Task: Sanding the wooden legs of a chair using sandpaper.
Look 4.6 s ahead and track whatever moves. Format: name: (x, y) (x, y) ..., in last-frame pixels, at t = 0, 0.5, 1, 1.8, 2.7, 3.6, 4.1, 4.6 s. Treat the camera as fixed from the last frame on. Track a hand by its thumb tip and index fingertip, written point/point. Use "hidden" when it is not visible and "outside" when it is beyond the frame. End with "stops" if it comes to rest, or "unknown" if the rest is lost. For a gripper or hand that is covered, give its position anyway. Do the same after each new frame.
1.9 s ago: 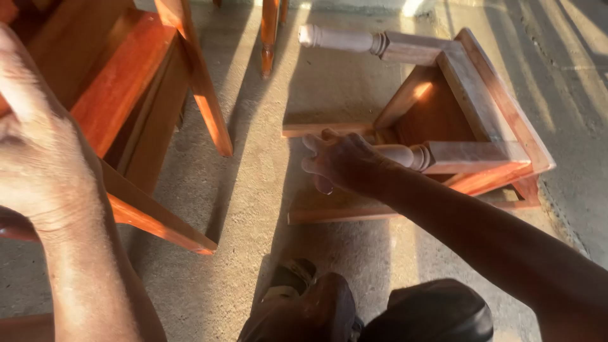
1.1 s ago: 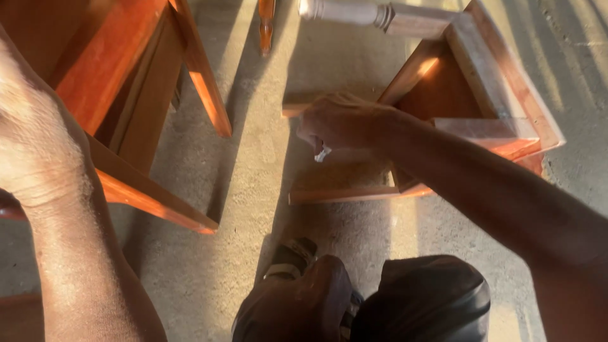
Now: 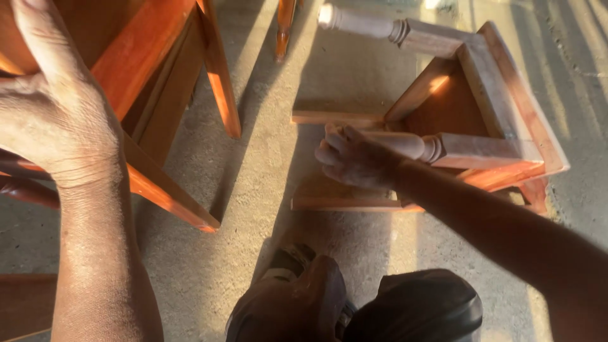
small piece of dark sandpaper: hidden hidden hidden hidden hidden (372, 177) (387, 168) (403, 165)
left hand: (34, 33)/(49, 33) (38, 23)/(51, 29) (53, 42)/(30, 12) (54, 42)/(72, 38) (34, 33)/(44, 5) (361, 110)/(357, 111) (352, 108)/(352, 106) (352, 105)/(350, 104)
right hand: (344, 165)/(341, 162) (348, 161)/(348, 161) (344, 159)/(336, 157) (335, 153)/(340, 145) (341, 162)/(342, 157) (361, 172)/(366, 164) (375, 167)/(389, 162) (393, 170)/(406, 162)

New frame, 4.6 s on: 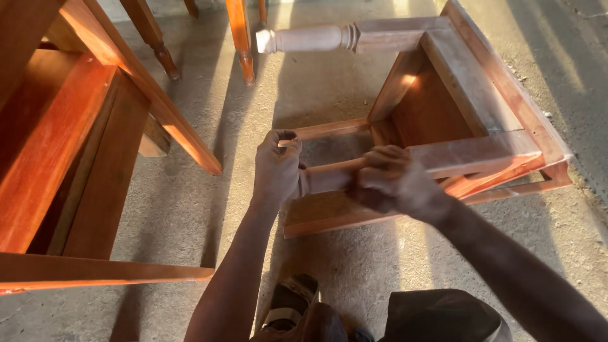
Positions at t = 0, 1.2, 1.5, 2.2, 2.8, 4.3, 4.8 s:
small piece of dark sandpaper: (361, 196) (334, 195) (372, 172) (329, 186) (376, 170) (371, 163) (348, 172)
right hand: (352, 201)/(362, 192) (324, 202)/(322, 188) (353, 183)/(359, 170) (316, 190)/(336, 181) (362, 173)/(371, 174) (354, 170)/(364, 167) (331, 170)/(338, 172)

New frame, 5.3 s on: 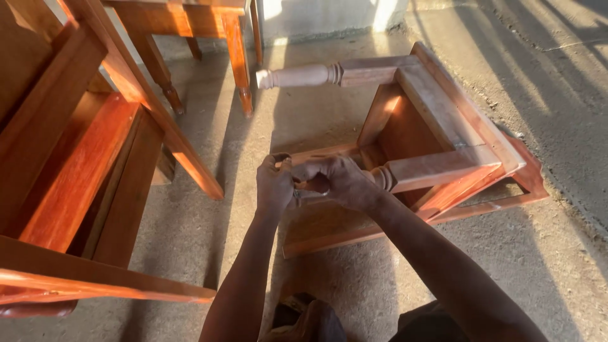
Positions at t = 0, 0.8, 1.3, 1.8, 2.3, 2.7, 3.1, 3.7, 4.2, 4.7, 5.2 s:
small piece of dark sandpaper: (317, 183) (322, 200) (381, 165) (364, 161) (345, 165) (363, 172) (340, 206) (307, 185) (308, 191) (316, 220) (309, 199)
right hand: (303, 191)/(303, 180) (315, 179)/(328, 189) (363, 172)/(383, 165) (345, 179)/(352, 172) (327, 181)/(341, 172) (340, 174)/(350, 169) (324, 193)/(328, 195) (301, 171)/(313, 182) (303, 173)/(314, 186) (314, 200)/(320, 205) (298, 181)/(312, 193)

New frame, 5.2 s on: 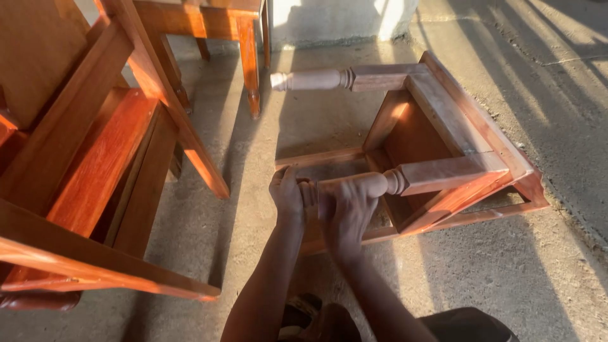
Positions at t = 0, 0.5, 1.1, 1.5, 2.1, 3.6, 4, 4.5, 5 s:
small piece of dark sandpaper: (326, 204) (333, 232) (322, 212) (326, 185) (325, 202) (318, 201) (309, 183) (320, 241) (295, 256)
left hand: (294, 164)/(296, 165) (293, 164)/(295, 168) (295, 169)/(296, 173) (295, 174)/(295, 175) (296, 173)/(296, 176) (294, 169)/(296, 168) (295, 170)/(297, 168) (275, 187)/(278, 189) (294, 245)/(295, 246)
right hand: (316, 186)/(328, 199) (326, 217)/(330, 217) (321, 197)/(327, 198) (327, 173)/(331, 180) (323, 184)/(328, 191) (317, 191)/(322, 198) (316, 175)/(320, 189) (312, 230)/(321, 236) (293, 281)/(301, 246)

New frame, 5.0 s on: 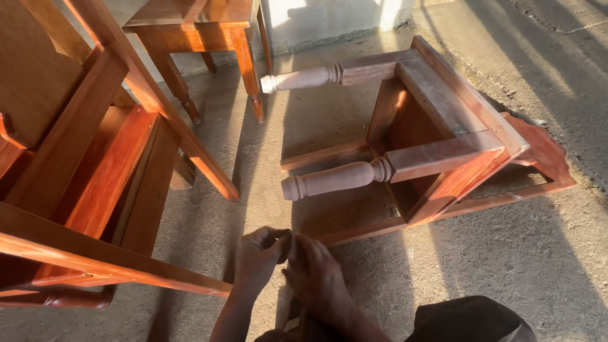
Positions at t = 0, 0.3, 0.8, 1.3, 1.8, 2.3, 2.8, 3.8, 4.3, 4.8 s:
small piece of dark sandpaper: (288, 247) (294, 243) (304, 241) (294, 188) (301, 190) (332, 215) (312, 189) (327, 194) (328, 192) (332, 194)
left hand: (288, 237)/(290, 239) (283, 240)/(288, 235) (297, 246)/(297, 248) (270, 163)/(278, 169) (279, 163)/(282, 162) (315, 208)/(319, 205) (298, 185)/(302, 178) (310, 187)/(320, 189) (319, 192)/(322, 188) (321, 195)/(324, 190)
right hand: (285, 271)/(291, 237) (296, 256)/(294, 240) (309, 244)/(301, 242) (299, 207)/(308, 184) (314, 209)/(305, 194) (357, 189)/(338, 201) (316, 218)/(325, 190) (342, 189)/(343, 186) (350, 190)/(339, 180) (359, 188)/(336, 188)

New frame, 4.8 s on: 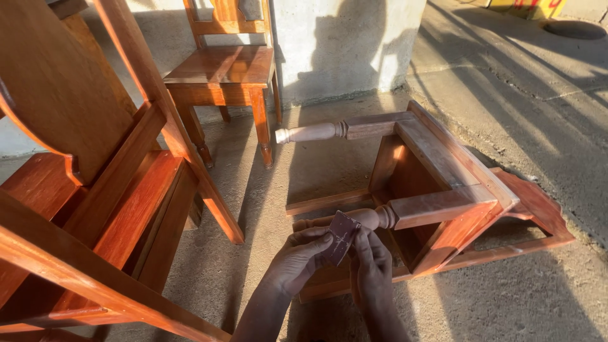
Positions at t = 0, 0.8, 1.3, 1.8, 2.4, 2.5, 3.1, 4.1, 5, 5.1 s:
small piece of dark sandpaper: (339, 237) (321, 226) (326, 247) (309, 275) (325, 242) (306, 235) (300, 231) (298, 220) (306, 261) (302, 261)
left hand: (329, 237)/(332, 233) (312, 225)/(323, 217) (310, 228)/(322, 223) (303, 263)/(309, 255) (278, 214)/(282, 216) (281, 211)/(283, 207) (295, 214)/(309, 210) (300, 226)/(302, 227) (293, 222)/(293, 229) (301, 223)/(300, 227)
right hand: (363, 233)/(343, 232) (319, 251)/(322, 234) (348, 246)/(330, 242) (320, 265)/(314, 270) (325, 248)/(333, 233) (311, 240)/(311, 222) (306, 251)/(311, 221) (299, 227)/(305, 210) (317, 274)/(313, 246) (317, 272)/(313, 245)

